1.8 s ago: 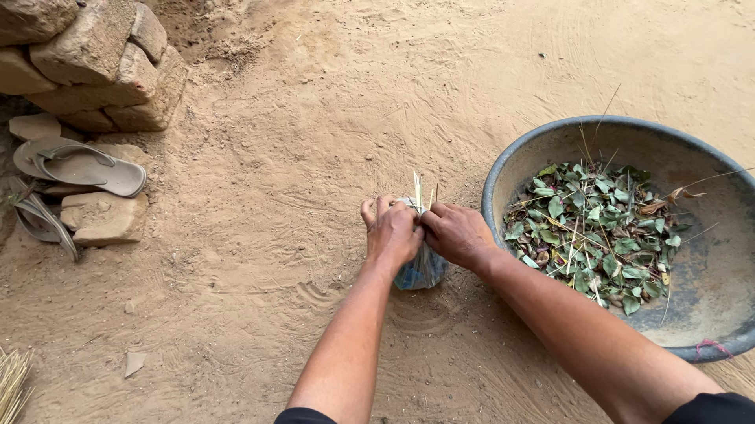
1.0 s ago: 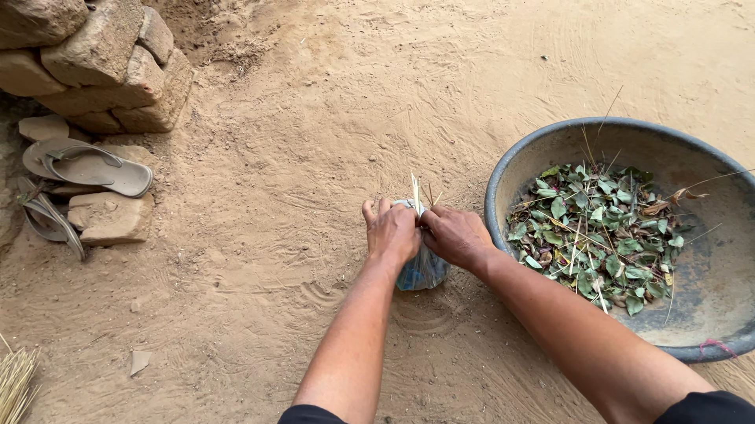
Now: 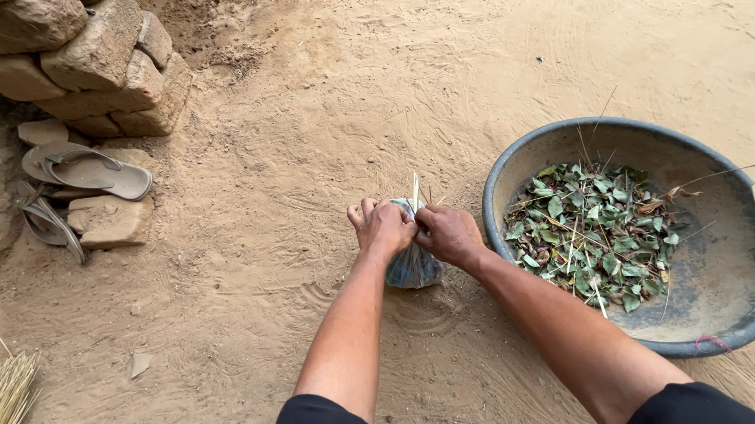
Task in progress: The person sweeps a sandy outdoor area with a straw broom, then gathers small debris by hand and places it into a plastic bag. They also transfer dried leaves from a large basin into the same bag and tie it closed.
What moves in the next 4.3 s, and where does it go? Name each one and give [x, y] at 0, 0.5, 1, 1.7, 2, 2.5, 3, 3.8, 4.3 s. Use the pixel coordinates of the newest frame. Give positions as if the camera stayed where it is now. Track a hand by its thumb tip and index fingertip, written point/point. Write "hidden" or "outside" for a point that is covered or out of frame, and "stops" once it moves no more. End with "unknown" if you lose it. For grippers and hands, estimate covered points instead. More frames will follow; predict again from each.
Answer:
small filled plastic bag: [413, 249] [411, 247] [412, 243] [415, 247] [418, 244] [421, 244] [420, 246] [424, 246] [430, 239]
left hand: [416, 230]/[409, 231] [414, 232]/[411, 226] [405, 228]/[410, 225] [406, 233]/[407, 228] [406, 228]/[407, 224] [404, 226]/[411, 219] [405, 224]/[409, 224] [411, 221]/[405, 221] [404, 220]/[400, 223]
right hand: [414, 229]/[422, 226] [419, 229]/[422, 223] [419, 229]/[426, 221] [418, 224]/[420, 219] [423, 227]/[424, 220] [424, 226]/[428, 214] [426, 224]/[422, 220] [441, 227]/[445, 233] [445, 221]/[452, 232]

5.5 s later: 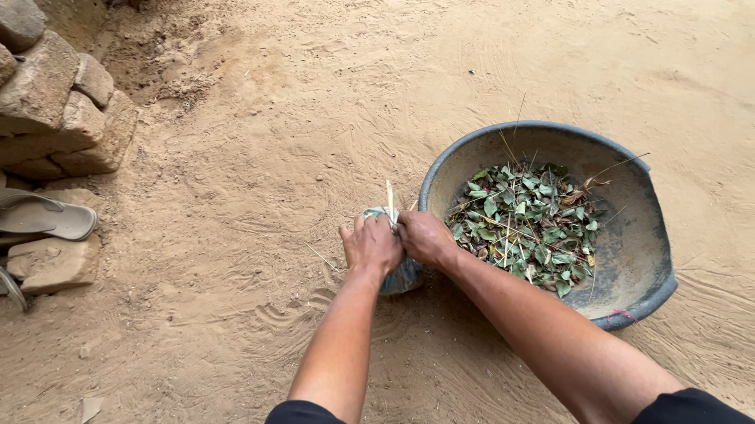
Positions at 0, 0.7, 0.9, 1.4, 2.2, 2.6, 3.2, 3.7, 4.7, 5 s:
small filled plastic bag: [398, 259] [394, 244] [386, 244] [352, 261] [343, 277] [344, 280] [339, 287] [339, 289] [334, 291] [331, 290]
left hand: [385, 236]/[384, 233] [381, 227]/[384, 224] [372, 225]/[375, 211] [346, 247]/[347, 235] [337, 272]/[332, 263] [346, 273]/[339, 263] [334, 276]/[332, 269] [332, 276]/[327, 264] [305, 286]/[309, 286] [302, 287]/[308, 284]
right hand: [398, 226]/[400, 238] [398, 225]/[399, 228] [391, 222]/[384, 212] [359, 249]/[354, 239] [350, 265]/[344, 259] [347, 268]/[342, 264] [347, 273]/[354, 266] [337, 272]/[347, 261] [343, 269]/[331, 261] [343, 265]/[339, 261]

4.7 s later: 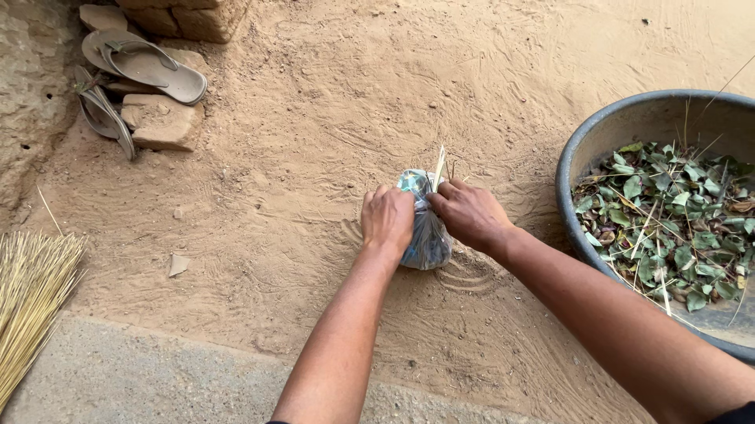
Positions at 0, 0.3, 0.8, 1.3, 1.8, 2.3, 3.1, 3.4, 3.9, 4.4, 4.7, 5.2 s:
small filled plastic bag: [425, 225] [423, 224] [409, 217] [419, 191] [492, 158] [622, 148] [606, 188] [607, 189] [608, 183] [488, 159] [461, 163] [472, 166]
large gray basin of leaves: [708, 225] [708, 225] [708, 225] [708, 225] [708, 225] [708, 225] [708, 225] [708, 225] [685, 217] [555, 159] [515, 133] [526, 135]
left hand: [396, 213]/[399, 214] [395, 213]/[401, 211] [409, 194]/[411, 196] [418, 174]/[378, 150] [474, 129]/[428, 97] [582, 117]/[548, 89] [559, 165]/[539, 130] [566, 174]/[548, 130] [547, 202]/[520, 187] [456, 191]/[437, 187] [459, 199]/[429, 204] [475, 196]/[468, 168]
right hand: [442, 206]/[431, 194] [443, 201]/[439, 197] [416, 203]/[410, 190] [423, 164]/[418, 157] [512, 119]/[513, 117] [654, 107]/[650, 108] [605, 158]/[598, 136] [605, 163]/[610, 133] [623, 173]/[610, 143] [594, 172]/[581, 142] [544, 171]/[526, 145] [518, 196]/[483, 174]

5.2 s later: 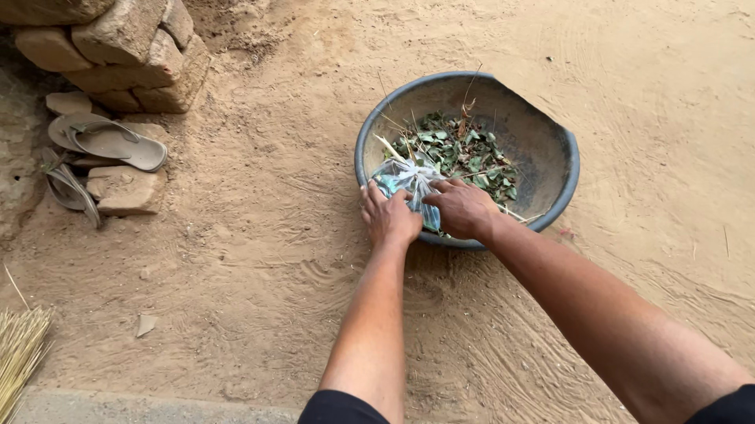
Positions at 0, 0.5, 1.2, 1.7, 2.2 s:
small filled plastic bag: [408, 192] [412, 192] [450, 199] [454, 213] [454, 213]
left hand: [415, 219]/[408, 194] [414, 217]/[403, 201] [431, 190]/[433, 176] [418, 196]/[423, 149] [432, 188]/[412, 146]
right hand: [452, 214]/[421, 198] [452, 214]/[426, 198] [488, 189]/[456, 162] [478, 194]/[462, 148] [485, 193]/[482, 148]

